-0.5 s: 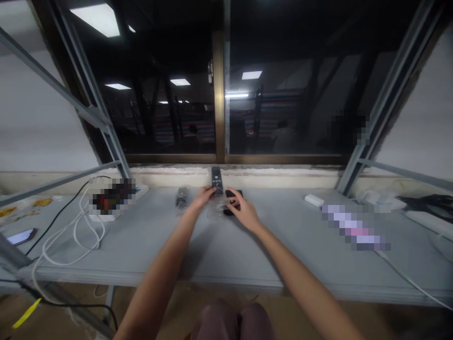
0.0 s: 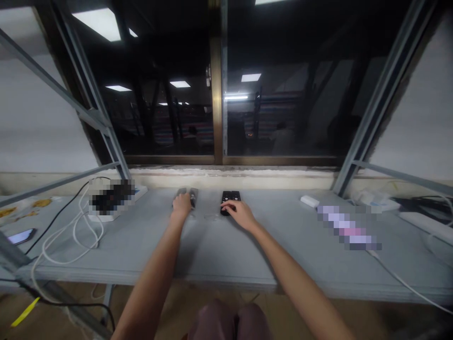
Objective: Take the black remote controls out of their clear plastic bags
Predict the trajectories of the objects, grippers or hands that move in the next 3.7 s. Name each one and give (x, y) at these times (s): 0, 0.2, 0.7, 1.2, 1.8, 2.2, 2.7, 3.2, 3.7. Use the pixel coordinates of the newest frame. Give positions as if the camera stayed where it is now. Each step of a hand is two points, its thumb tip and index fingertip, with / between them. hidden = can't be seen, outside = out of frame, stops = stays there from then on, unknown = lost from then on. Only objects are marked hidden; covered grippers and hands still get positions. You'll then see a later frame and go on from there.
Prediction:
clear plastic bag: (210, 206) (210, 206) (210, 206) (210, 206) (210, 206) (216, 198) (222, 189) (217, 195) (202, 187)
left hand: (188, 201)/(191, 200) (182, 195)/(181, 196) (132, 210)/(132, 201) (140, 206)/(147, 196) (201, 207)/(201, 199) (201, 197)/(203, 209) (220, 186)/(229, 191) unknown
right hand: (227, 207)/(221, 207) (227, 207)/(220, 209) (221, 211)/(217, 209) (215, 220)/(213, 210) (216, 219)/(213, 220) (233, 200)/(234, 203) (234, 209)/(232, 212) (229, 207)/(224, 208) (245, 202)/(247, 195)

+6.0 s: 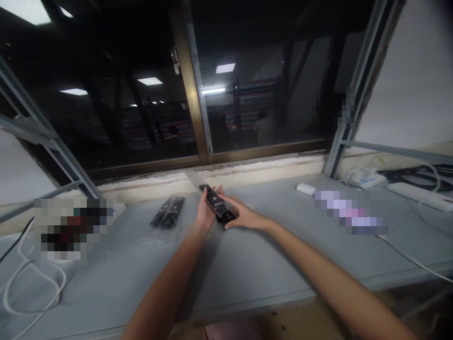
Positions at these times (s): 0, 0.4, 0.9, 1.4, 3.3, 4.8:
black remote control: (217, 205) (220, 194) (223, 196) (181, 210) (175, 219) (175, 219)
black remote control: (219, 210) (219, 210) (219, 210) (219, 210) (219, 210) (233, 190)
clear plastic bag: (202, 188) (217, 190) (227, 203) (181, 215) (173, 225) (173, 225)
clear plastic bag: (205, 224) (205, 224) (205, 224) (205, 224) (214, 199) (181, 200)
left hand: (208, 187)/(216, 187) (222, 191)/(228, 189) (230, 198)/(236, 202) (184, 215)/(184, 211) unknown
right hand: (223, 226)/(219, 194) (229, 215)/(223, 195) (230, 204)/(231, 187) (212, 243)/(204, 234) (235, 205)/(228, 193) (238, 192)/(229, 200)

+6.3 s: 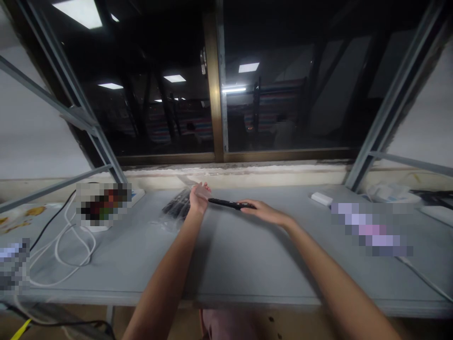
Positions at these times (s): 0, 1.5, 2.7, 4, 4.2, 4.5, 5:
black remote control: (231, 204) (224, 198) (224, 203) (223, 205) (222, 205) (215, 198) (215, 200)
clear plastic bag: (196, 189) (221, 194) (222, 200) (222, 211) (222, 213) (222, 200) (222, 202)
left hand: (200, 185)/(201, 183) (227, 193)/(233, 196) (221, 194)/(225, 189) unknown
right hand: (240, 210)/(235, 205) (232, 214)/(226, 197) (221, 213)/(216, 207) (242, 210)/(239, 206) (242, 208)/(239, 206) (235, 202)/(234, 202) (230, 207)/(227, 205)

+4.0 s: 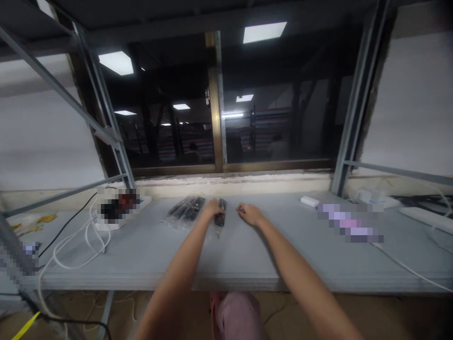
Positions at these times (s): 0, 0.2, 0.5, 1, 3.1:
black remote control: (223, 207) (222, 208) (216, 201) (216, 202) (239, 202)
clear plastic bag: (222, 213) (222, 215) (222, 202) (222, 204) (214, 216)
right hand: (241, 212)/(238, 210) (240, 211)/(237, 209) (234, 202)/(232, 203) (229, 207)/(227, 205) (239, 200)/(239, 200)

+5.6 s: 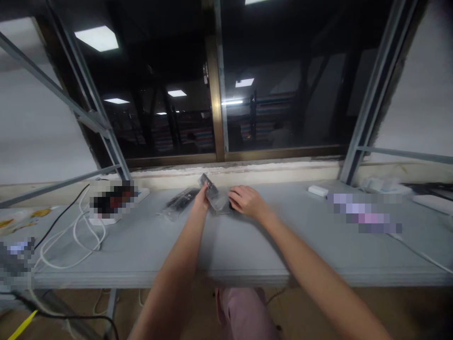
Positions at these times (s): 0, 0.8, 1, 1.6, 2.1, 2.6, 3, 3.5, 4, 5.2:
black remote control: (211, 191) (209, 194) (214, 192) (218, 190) (221, 187) (226, 188) (262, 176) (253, 188) (250, 195) (249, 191)
clear plastic bag: (214, 195) (214, 197) (216, 194) (216, 191) (217, 187) (209, 192) (206, 193) (216, 200) (223, 209) (224, 202)
left hand: (207, 183)/(213, 184) (206, 187)/(207, 187) (211, 186)/(211, 189) (210, 189)/(214, 187) (214, 187)/(218, 186) (200, 195)/(201, 190) (196, 190)/(199, 187) (220, 194)/(213, 185) (230, 200)/(228, 197) (221, 192)/(217, 184)
right hand: (230, 200)/(226, 198) (228, 200)/(224, 201) (228, 200)/(223, 198) (234, 197)/(227, 193) (236, 197)/(227, 193) (237, 189)/(234, 183) (282, 170)/(279, 173) (248, 187)/(249, 187) (250, 195)/(250, 188) (235, 207)/(233, 197)

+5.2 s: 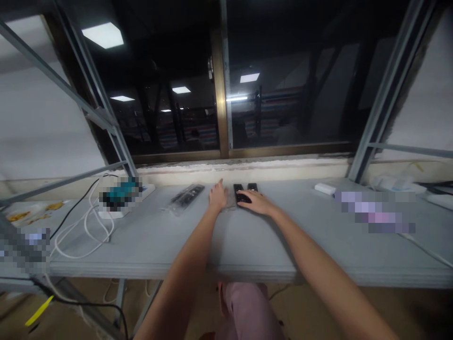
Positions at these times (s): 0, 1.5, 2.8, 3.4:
black remote control: (190, 196) (216, 182) (226, 183) (229, 183)
clear plastic bag: (188, 200) (219, 190) (227, 191) (228, 192)
left hand: (225, 189)/(222, 181) (214, 176)/(217, 179) (220, 183)/(226, 183) (223, 185)/(224, 186)
right hand: (239, 203)/(238, 193) (232, 191)/(230, 192) (236, 194)/(229, 187) (235, 195)/(227, 192)

